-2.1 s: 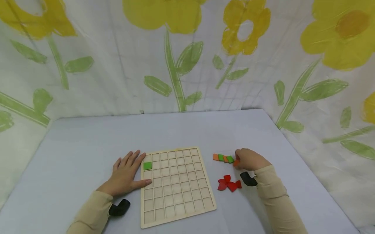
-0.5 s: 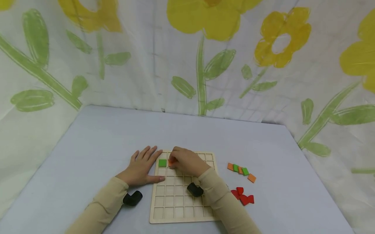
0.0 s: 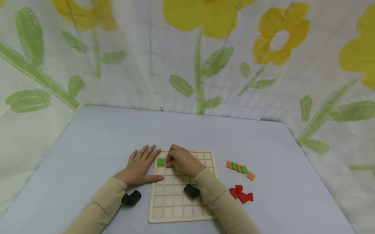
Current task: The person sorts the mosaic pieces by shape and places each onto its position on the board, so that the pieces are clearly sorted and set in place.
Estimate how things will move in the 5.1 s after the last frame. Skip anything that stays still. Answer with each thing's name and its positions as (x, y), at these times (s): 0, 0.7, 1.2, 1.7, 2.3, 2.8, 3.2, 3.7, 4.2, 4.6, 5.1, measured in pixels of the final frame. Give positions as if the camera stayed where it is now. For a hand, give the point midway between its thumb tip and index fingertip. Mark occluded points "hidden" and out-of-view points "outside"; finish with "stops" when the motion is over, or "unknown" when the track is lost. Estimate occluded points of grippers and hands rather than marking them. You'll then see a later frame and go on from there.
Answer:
orange square tile: (251, 175) (251, 175) (251, 175) (250, 176) (217, 161) (181, 160) (179, 162) stops
left hand: (159, 163) (159, 162) (160, 165) (158, 172) (158, 172) unknown
right hand: (163, 166) (201, 158) (249, 176) (245, 176) (211, 163) (176, 162) (174, 163) (174, 165) (200, 157) (228, 160) (242, 170)

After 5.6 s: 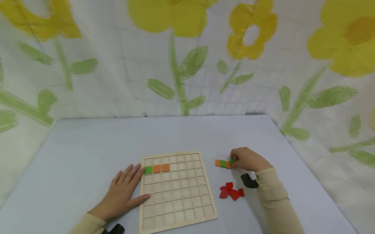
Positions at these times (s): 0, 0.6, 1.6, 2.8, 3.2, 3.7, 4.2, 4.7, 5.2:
green square tile: (233, 161) (192, 154) (173, 165) stops
orange square tile: (228, 165) (228, 165) (228, 165) (228, 165) hidden hidden hidden (214, 154) (188, 161)
right hand: (229, 163) (189, 156) (169, 167) (168, 168) (195, 155) (225, 164) (225, 164) (210, 156) (182, 163)

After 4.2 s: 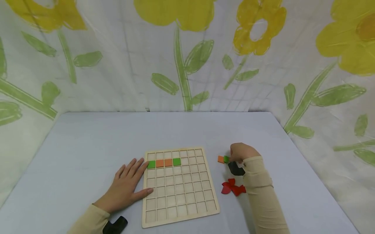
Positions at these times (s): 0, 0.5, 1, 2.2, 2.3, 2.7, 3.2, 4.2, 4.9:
orange square tile: hidden (217, 150) (191, 157) (185, 161) stops
green square tile: (227, 159) (227, 159) (227, 159) (227, 159) (227, 159) hidden hidden (201, 156) (193, 160)
right hand: (228, 160) (213, 152) (185, 159) (180, 163) (180, 163) (197, 154) (223, 160) (198, 159) (188, 162)

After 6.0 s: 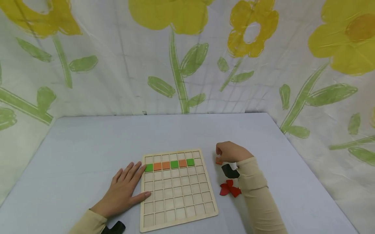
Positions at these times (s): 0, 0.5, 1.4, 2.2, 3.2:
orange square tile: (219, 161) (218, 160) (198, 160) stops
right hand: (215, 159) (217, 162) (193, 161) (195, 161) unknown

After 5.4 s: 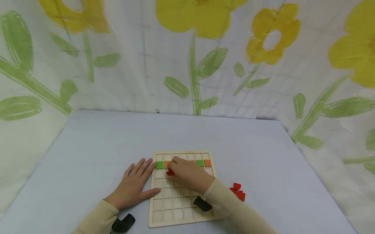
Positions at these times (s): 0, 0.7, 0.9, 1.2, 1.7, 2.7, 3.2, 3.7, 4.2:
red quarter-circle tile: (171, 173) (159, 173) stops
red quarter-circle tile: (237, 186) (237, 186) (237, 186) (237, 186) (237, 186) (237, 186) (235, 181) (229, 177) (213, 171)
right hand: (166, 175) (155, 172) (157, 173) (156, 174) (183, 168) (234, 186) (231, 183) (226, 180) (207, 172)

